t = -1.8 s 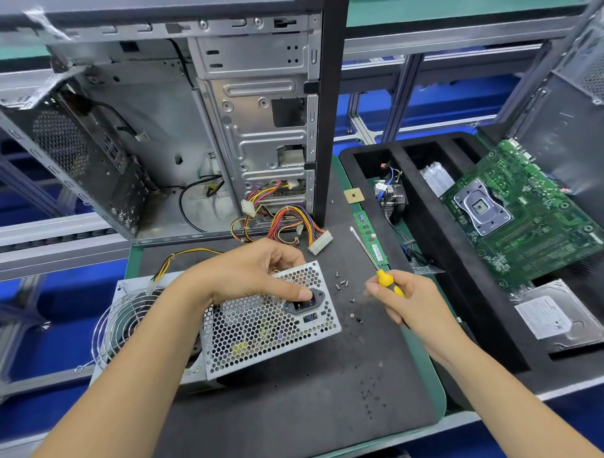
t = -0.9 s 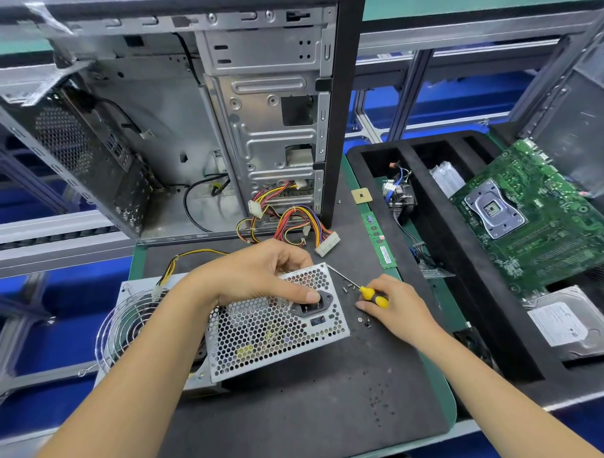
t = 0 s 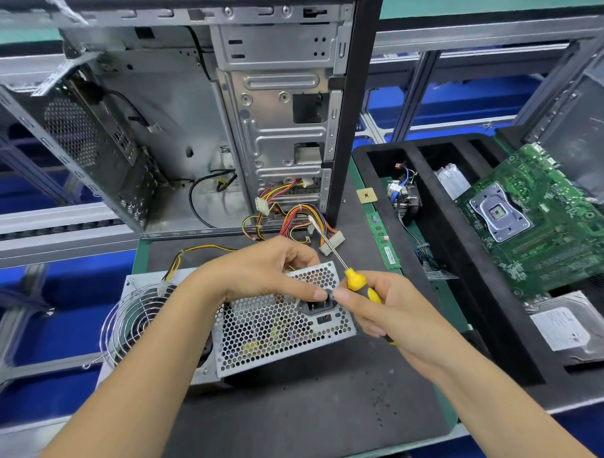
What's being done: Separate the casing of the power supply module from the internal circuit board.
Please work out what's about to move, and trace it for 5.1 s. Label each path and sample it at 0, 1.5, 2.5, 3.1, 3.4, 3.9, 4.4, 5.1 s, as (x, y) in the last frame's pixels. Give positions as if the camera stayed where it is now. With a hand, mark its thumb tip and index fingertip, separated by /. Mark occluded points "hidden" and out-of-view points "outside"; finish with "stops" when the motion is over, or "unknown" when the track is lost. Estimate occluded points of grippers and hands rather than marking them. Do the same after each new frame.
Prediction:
yellow and black screwdriver: (352, 276) (358, 273) (350, 279) (348, 279) (349, 279) (391, 272) (405, 304) (400, 308)
left hand: (325, 296)/(316, 290) (343, 294)/(324, 287) (329, 295)/(329, 288) (329, 295)/(331, 286) (333, 287)/(332, 285) (333, 291)/(327, 288) stops
right hand: (333, 289)/(343, 303) (334, 290)/(342, 292) (333, 292)/(331, 309) (332, 296)/(337, 307) (332, 298)/(333, 304) (379, 288)/(380, 284) (398, 310)/(415, 299) (389, 314)/(407, 303)

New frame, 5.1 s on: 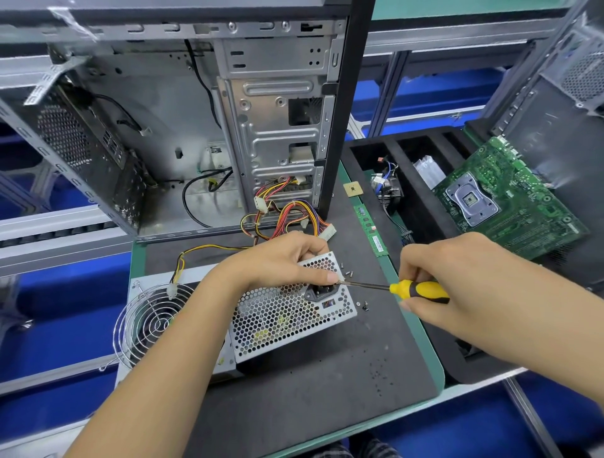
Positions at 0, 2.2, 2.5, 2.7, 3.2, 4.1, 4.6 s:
yellow and black screwdriver: (398, 288) hidden (428, 364) (430, 375) (418, 357) (417, 359) (413, 362)
perforated power supply casing with circuit board: (290, 308) (297, 333) (300, 337) (298, 324) (301, 323) (302, 325) (301, 328)
small silver screw: (341, 281) hidden (369, 333) (374, 335) (368, 326) (366, 325) hidden
left hand: (337, 277)/(325, 277) (343, 307)/(337, 300) (363, 321)/(343, 310) (366, 322)/(352, 307) (364, 328)/(361, 328) (368, 326)/(361, 331) (359, 336)/(369, 325)

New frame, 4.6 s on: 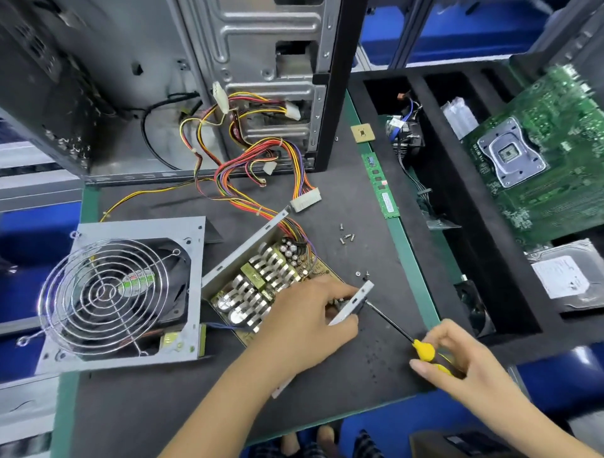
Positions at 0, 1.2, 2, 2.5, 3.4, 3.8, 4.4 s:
yellow and black screwdriver: (420, 348) (418, 347) (416, 348) (415, 349) (446, 342) (437, 288) (434, 266)
perforated power supply casing with circuit board: (283, 300) (297, 309) (292, 306) (285, 302) (297, 293) (290, 292) (269, 281)
small silver screw: hidden hidden hidden hidden (389, 293) (374, 235) (358, 220)
left hand: (356, 315)/(369, 302) (367, 333)/(359, 278) (368, 332)/(343, 268) (361, 322)/(353, 275) (355, 286)/(343, 302) (339, 268)/(330, 270) (321, 249)/(324, 245)
right hand: (410, 368)/(423, 358) (416, 344)/(399, 351) (419, 351)/(395, 350) (411, 358)/(401, 354) (446, 351)/(435, 353) (443, 296)/(425, 300) (443, 280)/(429, 286)

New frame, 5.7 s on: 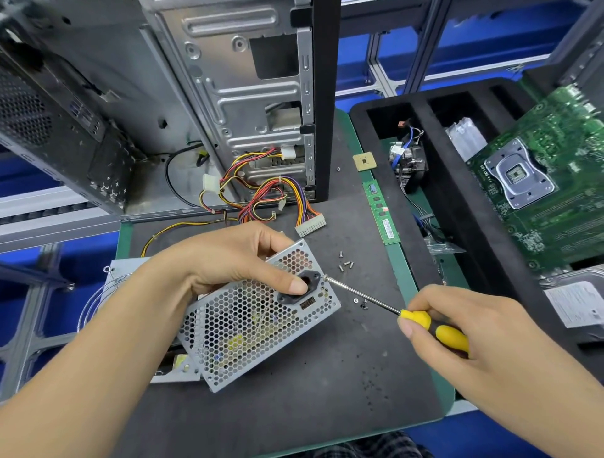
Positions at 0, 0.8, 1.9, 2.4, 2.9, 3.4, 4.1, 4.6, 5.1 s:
yellow and black screwdriver: (407, 315) (409, 318) (402, 319) (405, 329) (405, 329) (402, 328) (393, 325) (382, 323) (383, 317)
perforated power supply casing with circuit board: (259, 316) (258, 314) (257, 316) (259, 325) (261, 327) stops
small silver screw: (327, 278) (328, 279) (321, 281) (326, 297) (324, 297) (323, 300) (317, 299) (312, 300) (311, 302)
left hand: (300, 298)/(309, 284) (299, 288)/(307, 285) (299, 288)/(312, 284) (309, 297)/(316, 293) (311, 302)/(318, 296) stops
right hand: (408, 333)/(417, 338) (406, 334)/(425, 343) (394, 329)/(421, 341) (394, 332)/(438, 348) (380, 321)/(427, 345) (378, 318)/(430, 345) (369, 313)/(429, 342) (357, 309)/(410, 336) (370, 309)/(391, 309)

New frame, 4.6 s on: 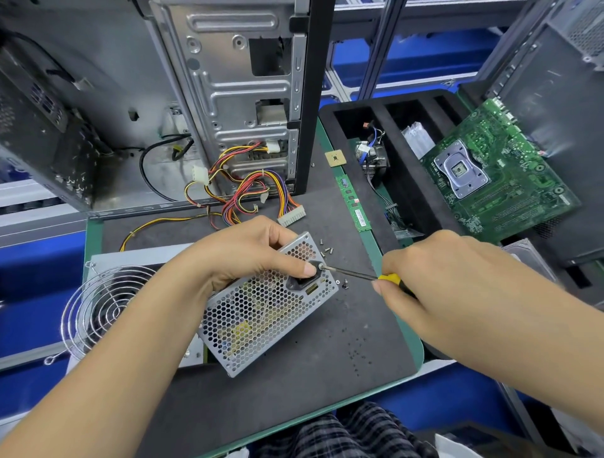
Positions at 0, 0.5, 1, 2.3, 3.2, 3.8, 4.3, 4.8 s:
yellow and black screwdriver: (382, 279) (384, 272) (390, 278) (390, 284) (398, 298) (404, 295) stops
perforated power supply casing with circuit board: (267, 304) (267, 306) (273, 309) (281, 313) stops
small silver screw: (322, 266) (323, 267) (327, 267) (335, 278) (341, 286) stops
left hand: (314, 276)/(317, 275) (316, 276)/(317, 276) (314, 275)/(318, 274) (323, 279)/(324, 277) (324, 281)/(327, 281) (326, 282)/(328, 281) stops
right hand: (361, 270)/(405, 285) (370, 270)/(393, 263) (382, 273)/(402, 266) (378, 268)/(437, 288) (392, 298)/(419, 292) (400, 293)/(436, 301) (400, 291)/(436, 299) (407, 309)/(431, 306)

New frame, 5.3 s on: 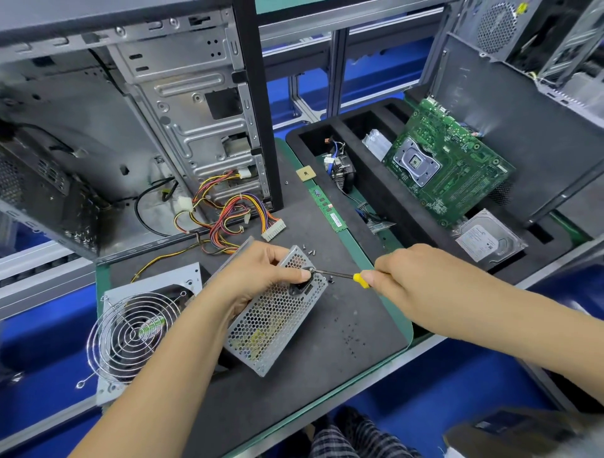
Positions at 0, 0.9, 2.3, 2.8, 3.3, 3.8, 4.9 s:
yellow and black screwdriver: (360, 279) (279, 236) (277, 233) (275, 235) (273, 239) (273, 239) (329, 218)
perforated power supply casing with circuit board: (275, 309) (244, 290) (245, 290) (244, 286) stops
small silver screw: (312, 270) hidden hidden (281, 250) hidden hidden (276, 247)
left hand: (307, 278)/(310, 276) (278, 245)/(272, 260) (265, 254)/(248, 273) (260, 247)/(241, 270) (261, 254)/(248, 266) (258, 251)/(248, 264) (260, 253)/(256, 267)
right hand: (356, 269)/(396, 289) (269, 258)/(288, 257) (269, 254)/(261, 245) (269, 269)/(259, 252) (270, 266)/(256, 252) (264, 263)/(254, 247) (325, 235)/(330, 238)

